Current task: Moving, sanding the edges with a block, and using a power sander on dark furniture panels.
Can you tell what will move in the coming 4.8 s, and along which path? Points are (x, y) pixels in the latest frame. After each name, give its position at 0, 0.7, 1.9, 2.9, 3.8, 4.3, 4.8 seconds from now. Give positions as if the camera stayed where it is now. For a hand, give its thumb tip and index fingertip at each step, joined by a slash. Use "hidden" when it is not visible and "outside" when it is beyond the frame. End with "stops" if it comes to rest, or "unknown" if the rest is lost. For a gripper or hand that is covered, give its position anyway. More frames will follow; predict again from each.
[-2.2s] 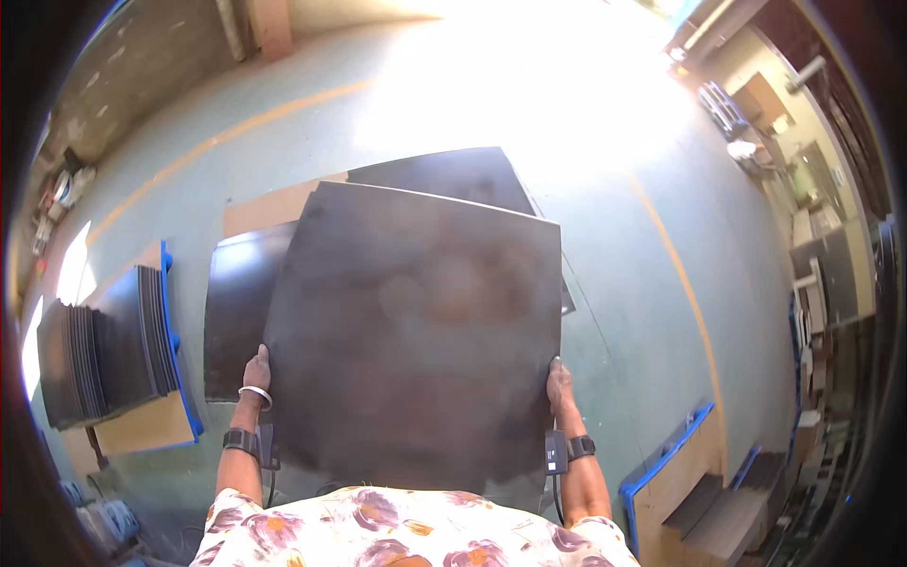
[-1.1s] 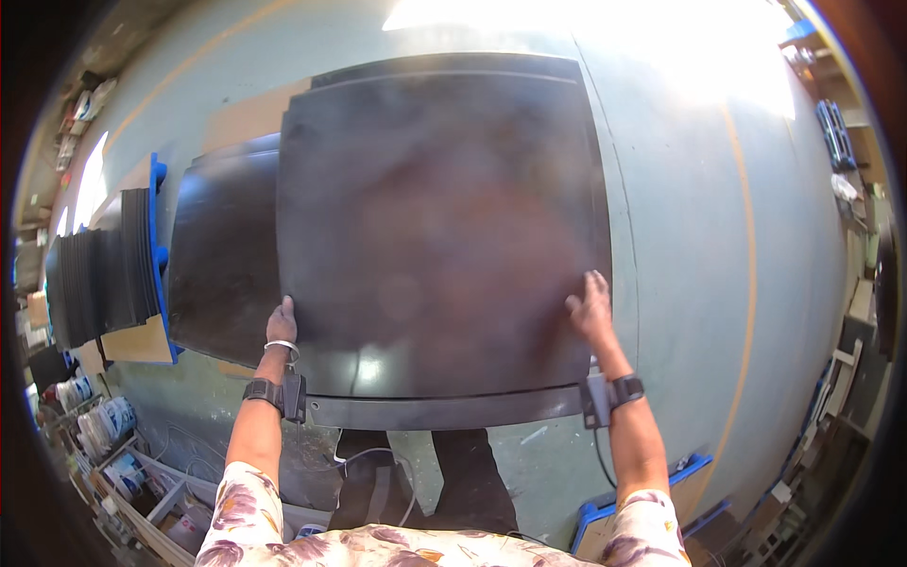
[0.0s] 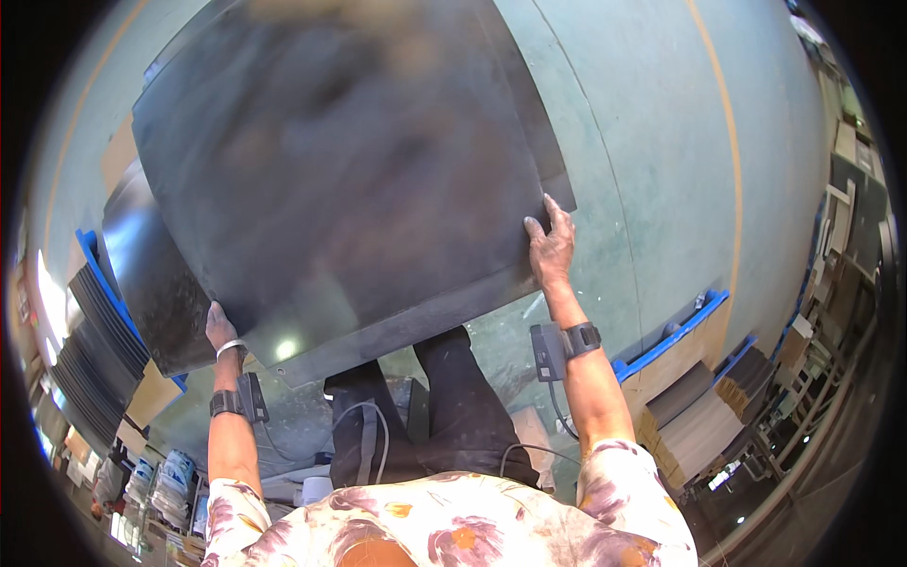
dark glossy furniture panel: (347, 170) (364, 154) (347, 150) (356, 135) (323, 120) stops
left hand: (211, 298)/(214, 299) (202, 266)/(215, 267) (208, 250)/(213, 251) (229, 267)/(238, 275) (262, 282)/(236, 276) (236, 455)/(230, 448) (319, 487)/(316, 478)
right hand: (529, 223)/(549, 198) (535, 242)/(534, 238) (586, 171)/(622, 166) (556, 130)/(549, 142) (532, 239)/(540, 215) (434, 322)/(430, 302) (373, 281)/(365, 259)

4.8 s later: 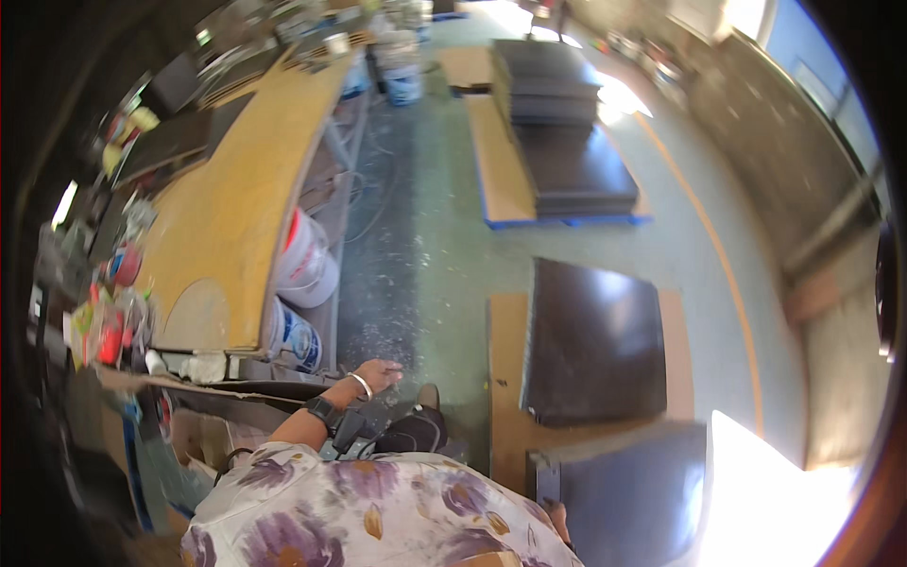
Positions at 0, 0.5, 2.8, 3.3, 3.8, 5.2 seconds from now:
left hand: (400, 376)/(398, 367) (366, 315)/(366, 311) outside unknown
right hand: (536, 503)/(542, 496) (511, 369)/(515, 362) unknown

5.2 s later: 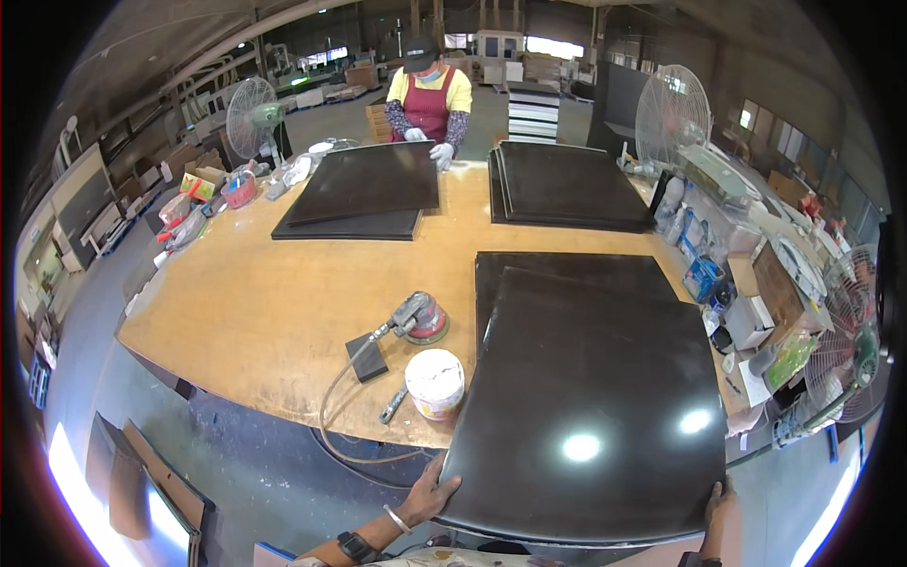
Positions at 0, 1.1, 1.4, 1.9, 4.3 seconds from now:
dark glossy furniture panel: (592, 404) (574, 384) (433, 349) (244, 420) (197, 365)
left hand: (457, 478)/(444, 448) (434, 445)/(432, 450) (285, 459)/(300, 460) (205, 505)/(221, 509) (209, 449)/(218, 439)
right hand: (720, 481)/(728, 472) (742, 437)/(734, 443) (703, 412)/(701, 405) (432, 378)/(447, 369) (286, 376)/(298, 362)

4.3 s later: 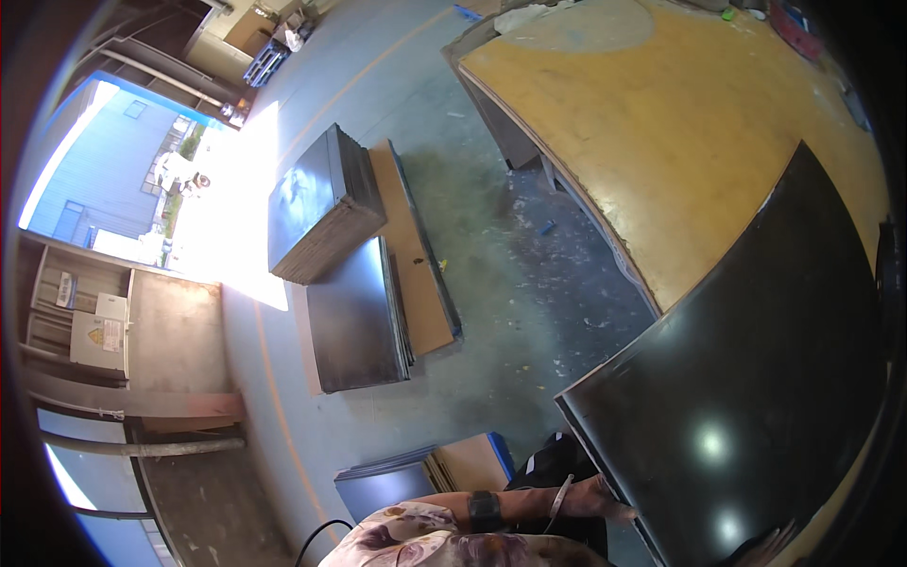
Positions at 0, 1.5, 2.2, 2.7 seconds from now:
dark glossy furniture panel: (744, 390) (802, 338) stops
dark sanding block: hidden hidden (374, 264) (396, 204)
left hand: (627, 516)/(648, 497) (647, 446)/(640, 449) (394, 321)/(405, 322) (359, 272)/(365, 281)

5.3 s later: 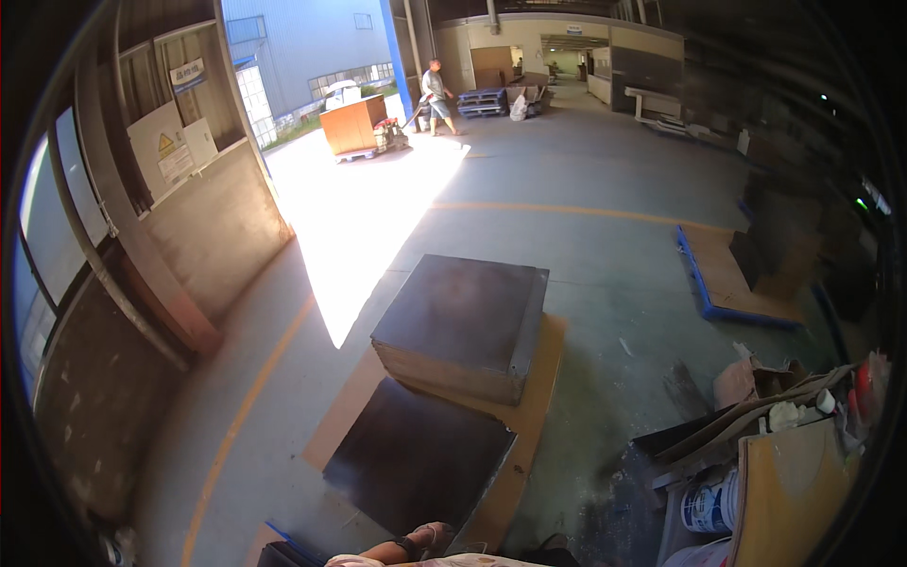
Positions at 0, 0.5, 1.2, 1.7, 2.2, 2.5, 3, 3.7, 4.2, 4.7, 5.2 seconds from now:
left hand: (445, 542)/(451, 535) (498, 564)/(507, 557) (507, 562)/(510, 561) outside outside outside unknown
right hand: (603, 558)/(609, 556) outside outside outside outside outside unknown

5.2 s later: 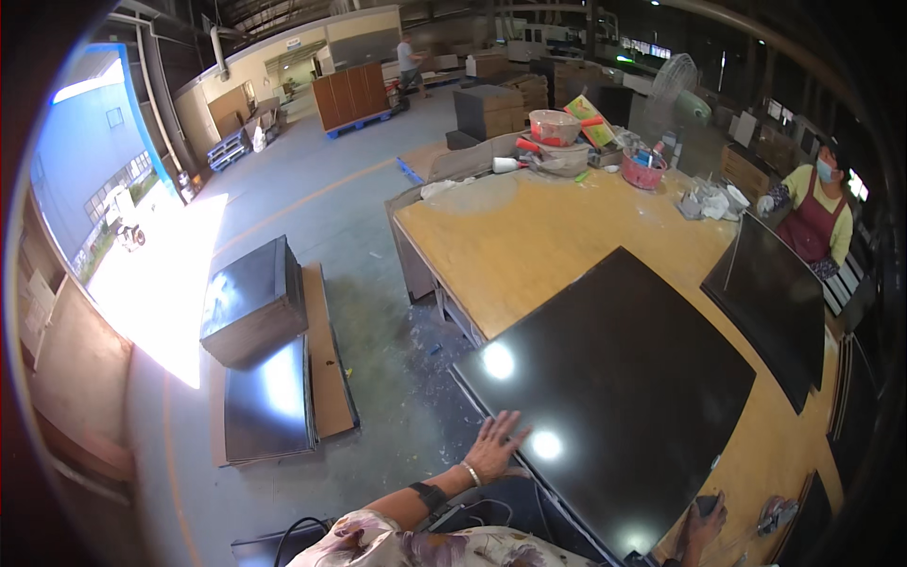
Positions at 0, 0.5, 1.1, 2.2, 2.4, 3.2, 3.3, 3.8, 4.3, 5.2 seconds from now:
dark glossy furniture panel: (616, 390) (607, 390) (664, 364) (698, 395) (725, 388) (729, 372) (723, 376) (715, 383) (723, 377) (706, 362)
dark sanding block: (706, 506) (706, 512) (699, 533) (805, 519) (714, 419) (714, 502) (726, 507) (719, 517) stops
left hand: (526, 473)/(530, 428) (514, 447)/(535, 455) (598, 367)/(621, 369) (633, 402)/(650, 390) (634, 385)/(659, 363) (651, 362)/(674, 336) (645, 366)/(667, 339) (630, 367)/(647, 346) (627, 347)/(646, 354) (669, 350)/(688, 355)
right hand: (693, 511)/(724, 493) (698, 516)/(727, 499) (698, 525)/(719, 511) (778, 516)/(823, 491) (668, 442)/(738, 394) (699, 502)/(732, 490) (719, 503)/(753, 490) (744, 498)/(793, 479) (782, 499)/(804, 496) (776, 509)/(793, 504)

